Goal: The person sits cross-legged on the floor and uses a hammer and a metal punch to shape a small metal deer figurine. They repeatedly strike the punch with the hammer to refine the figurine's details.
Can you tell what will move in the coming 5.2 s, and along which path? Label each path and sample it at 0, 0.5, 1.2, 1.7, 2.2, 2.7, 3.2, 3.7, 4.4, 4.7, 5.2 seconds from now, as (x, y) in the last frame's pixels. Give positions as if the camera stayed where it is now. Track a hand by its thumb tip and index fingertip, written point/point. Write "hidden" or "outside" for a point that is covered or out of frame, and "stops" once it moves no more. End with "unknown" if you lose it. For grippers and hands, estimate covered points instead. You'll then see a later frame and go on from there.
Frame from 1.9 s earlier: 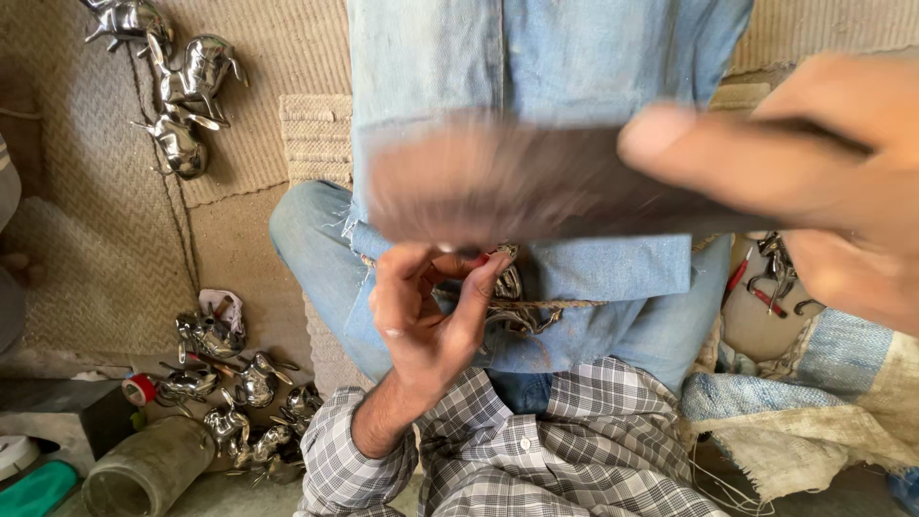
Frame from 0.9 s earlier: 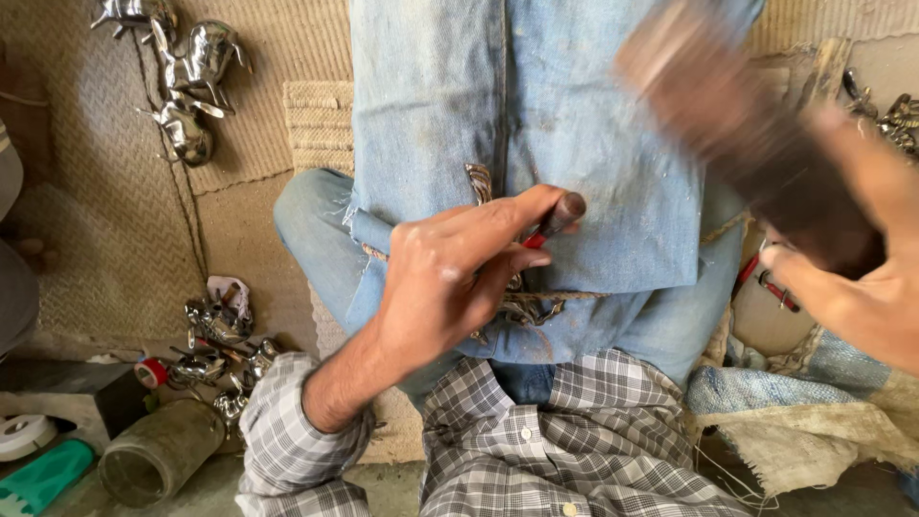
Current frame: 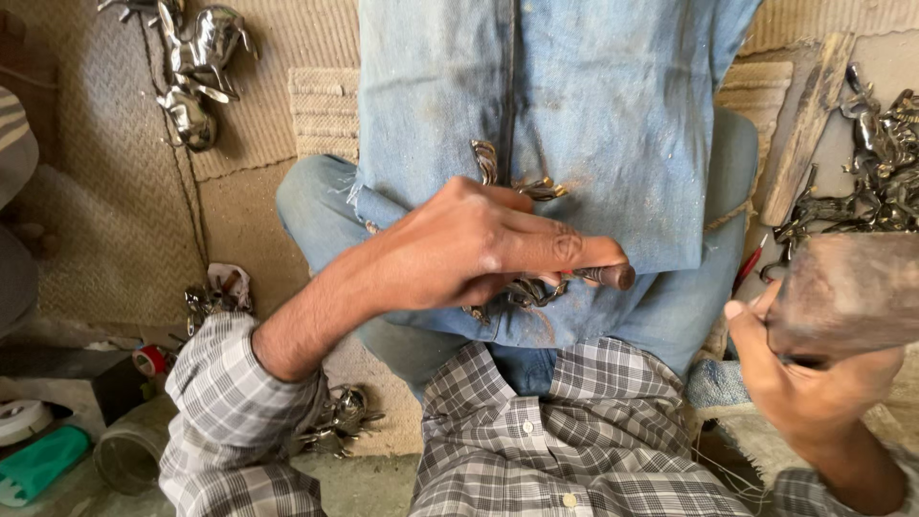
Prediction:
dark wooden mallet: (854, 294) (702, 343) (860, 228) (687, 210) (827, 114) (637, 160) (883, 131) (790, 156) (840, 233) (855, 245) (750, 388)
metal punch with red band: (592, 273) (585, 319) (557, 228) (546, 242) (500, 239) (495, 227) (533, 222) (568, 230) (588, 254) (601, 273) (606, 321)
left hand: (507, 263)/(608, 249) (521, 282)/(633, 296) (537, 246)/(577, 194) (534, 256)/(564, 215) (515, 244)/(511, 216) (514, 240)/(489, 200) (534, 234)/(539, 186) (553, 250)/(577, 201) (559, 267)/(615, 223) (527, 274)/(629, 245) (544, 297)/(643, 304)
right hand: (750, 308)/(815, 283) (730, 305)/(771, 339) (756, 308)/(803, 283) (769, 273)/(805, 243) (779, 226)/(750, 169) (771, 222)/(721, 132) (778, 220)/(793, 205) (780, 272)/(804, 211) (761, 300)/(842, 239) (747, 313)/(845, 256) (703, 338)/(752, 341)

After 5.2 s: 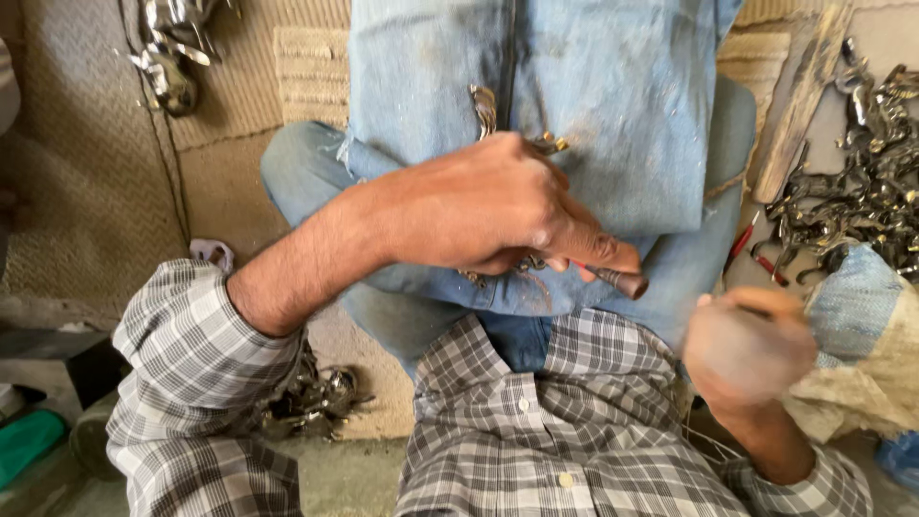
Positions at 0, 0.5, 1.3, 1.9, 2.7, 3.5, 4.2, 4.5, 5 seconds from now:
dark wooden mallet: (747, 349) (832, 417) (821, 276) (788, 266) (742, 256) (684, 274) (731, 231) (739, 245) (703, 252)
metal punch with red band: (606, 274) (587, 282) (562, 127) (611, 199) (618, 209) (604, 229) (609, 183) (610, 211) (612, 200)
left hand: (541, 253)/(645, 253) (558, 277)/(634, 290) (555, 159)/(578, 91) (583, 198)/(663, 164) (587, 217)/(663, 183) (573, 224)/(658, 212) (576, 205)/(654, 150) (551, 222)/(667, 185) (552, 203)/(658, 180)
right hand: (700, 301)/(750, 300) (729, 313)/(781, 326) (698, 278)/(761, 267) (663, 309)/(713, 293) (654, 307)/(717, 273) (660, 312)/(726, 308) (691, 298)/(805, 266) (662, 291)/(739, 259) (657, 299)/(740, 257)

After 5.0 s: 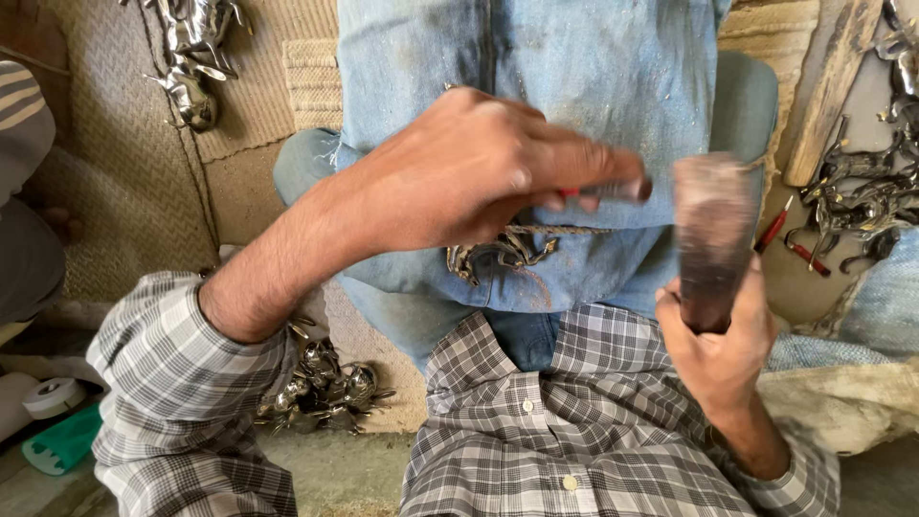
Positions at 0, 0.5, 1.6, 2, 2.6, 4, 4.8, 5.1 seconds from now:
dark wooden mallet: (714, 241) (807, 246) (793, 257) (781, 204) (720, 203) (615, 168) (860, 266) (882, 292)
metal punch with red band: (592, 191) (597, 183) (598, 193) (596, 155) (567, 134) (435, 200) (550, 147) (558, 164)
thin twisted rope: (546, 230) (546, 230) (546, 230) (546, 230) (546, 230) (525, 231) stops
left hand: (534, 197)/(635, 168) (555, 198)/(648, 158) (559, 211)/(647, 181) (559, 183)/(629, 117) (555, 162)/(621, 111) (410, 227)/(418, 186) (543, 176)/(566, 103) (546, 183)/(582, 128)
right hand: (668, 292)/(751, 246) (691, 293)/(824, 267) (679, 280)/(803, 255) (699, 277)/(813, 230) (678, 282)/(755, 207) (606, 274)/(633, 205) (739, 271)/(787, 254) (799, 288)/(830, 282)

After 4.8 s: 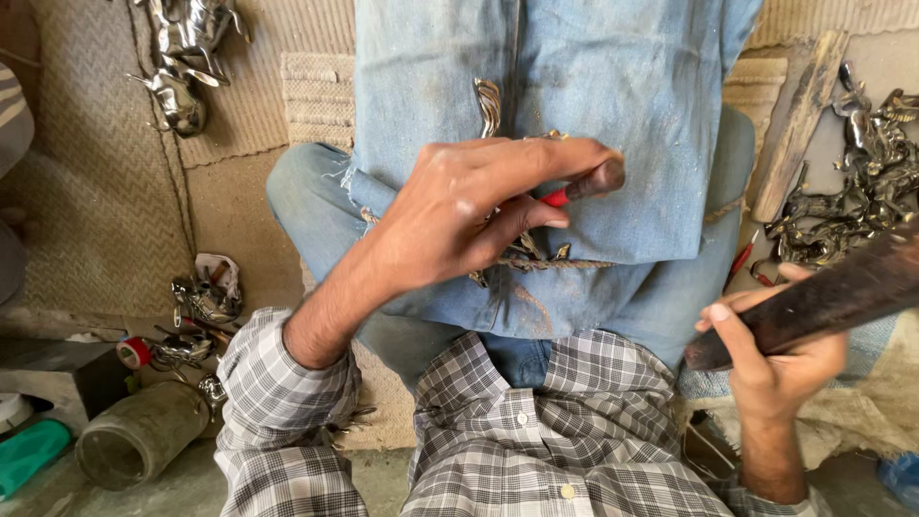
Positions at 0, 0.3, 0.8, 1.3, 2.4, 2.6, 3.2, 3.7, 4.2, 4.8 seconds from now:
dark wooden mallet: (826, 299) (844, 322) (838, 209) (712, 173) (825, 193) (819, 225) (831, 329) (710, 310) (809, 389) (791, 370)
metal punch with red band: (574, 190) (583, 206) (567, 211) (544, 187) (598, 205) (608, 211) (602, 246) (603, 276) (598, 287) (607, 188)
left hand: (563, 213)/(595, 153) (567, 221)/(610, 177) (522, 223)/(572, 180) (538, 208)/(552, 153) (570, 225)/(631, 169) (582, 231)/(654, 173) (567, 254)/(663, 228) (566, 285)/(658, 277) (560, 282)/(647, 295) (565, 226)/(635, 151)
right hand: (721, 299)/(763, 285) (774, 316)/(800, 312) (772, 308)/(798, 282) (764, 257)/(789, 166) (726, 269)/(840, 193) (716, 292)/(836, 206) (704, 313)/(779, 291) (695, 311)/(748, 332) (727, 317)/(765, 328) (684, 315)/(733, 314)

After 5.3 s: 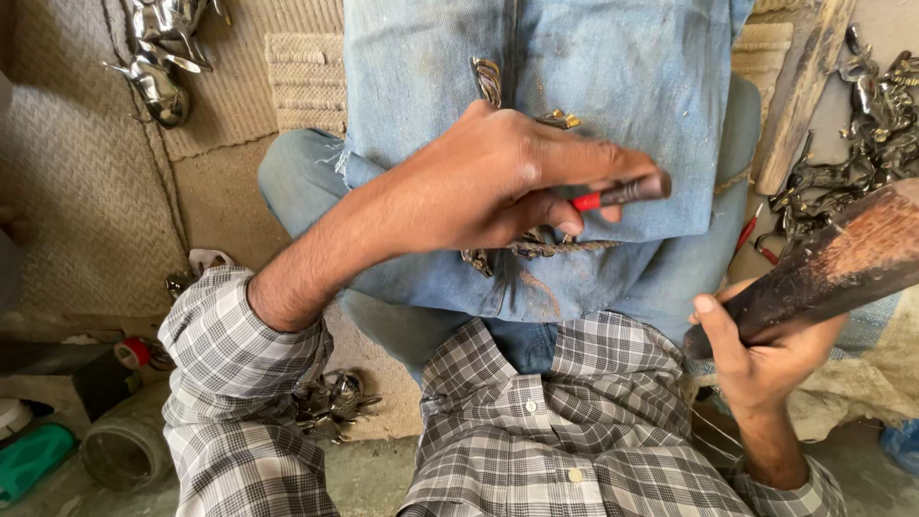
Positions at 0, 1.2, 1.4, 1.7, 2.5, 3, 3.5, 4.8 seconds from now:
dark wooden mallet: (818, 270) (845, 284) (842, 200) (860, 192) (701, 66) (706, 86) (865, 241) (818, 305)
metal punch with red band: (606, 197) (600, 210) (583, 199) (558, 178) (490, 182) (514, 172) (550, 182) (607, 274)
left hand: (580, 220)/(659, 168) (559, 211)/(637, 169) (561, 217)/(610, 172) (538, 197)/(571, 137) (512, 197)/(480, 151) (529, 193)/(509, 135) (545, 207)/(557, 141) (553, 255)/(641, 254)
right hand: (711, 299)/(791, 274) (779, 271)/(828, 251) (743, 256)/(796, 214) (774, 234)/(804, 231) (797, 143)/(817, 145) (808, 139)/(828, 142) (837, 197)/(852, 202) (729, 291)/(787, 271)

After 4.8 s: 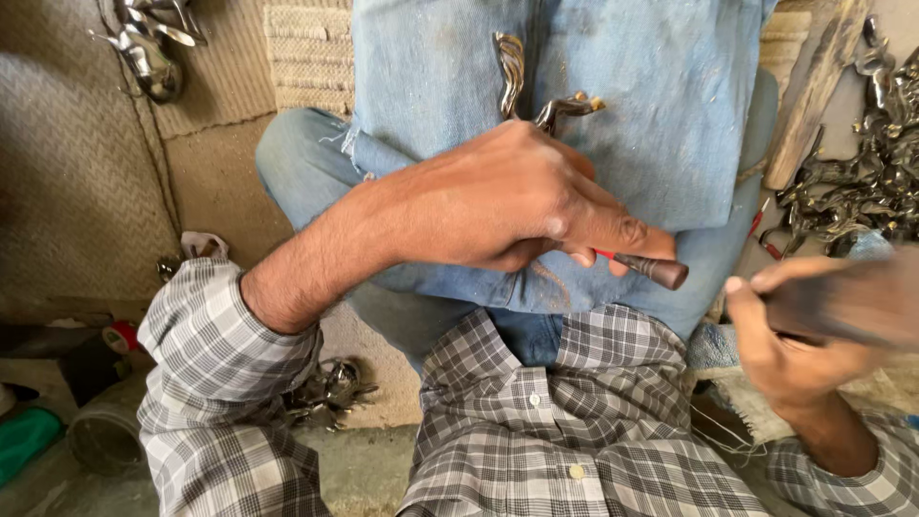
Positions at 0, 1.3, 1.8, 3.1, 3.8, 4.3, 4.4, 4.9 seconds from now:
dark wooden mallet: (847, 302) (844, 343) (770, 274) (834, 307) (841, 315) (802, 232) (806, 214) (765, 143)
metal punch with red band: (632, 261) (620, 241) (623, 243) (617, 242) (614, 265) (531, 105) (511, 113) (549, 140)
left hand: (570, 241)/(673, 240) (549, 220)/(672, 222) (561, 230)/(685, 228) (576, 249)/(673, 224) (575, 268)/(665, 261) (564, 154)/(547, 64) (549, 149)/(508, 71) (556, 160)/(547, 87)
right hand: (749, 285)/(816, 265) (741, 308)/(881, 310) (742, 293)/(822, 306) (713, 291)/(805, 256) (713, 293)/(784, 278) (722, 277)/(843, 235) (740, 266)/(863, 218) (796, 198)/(877, 128)

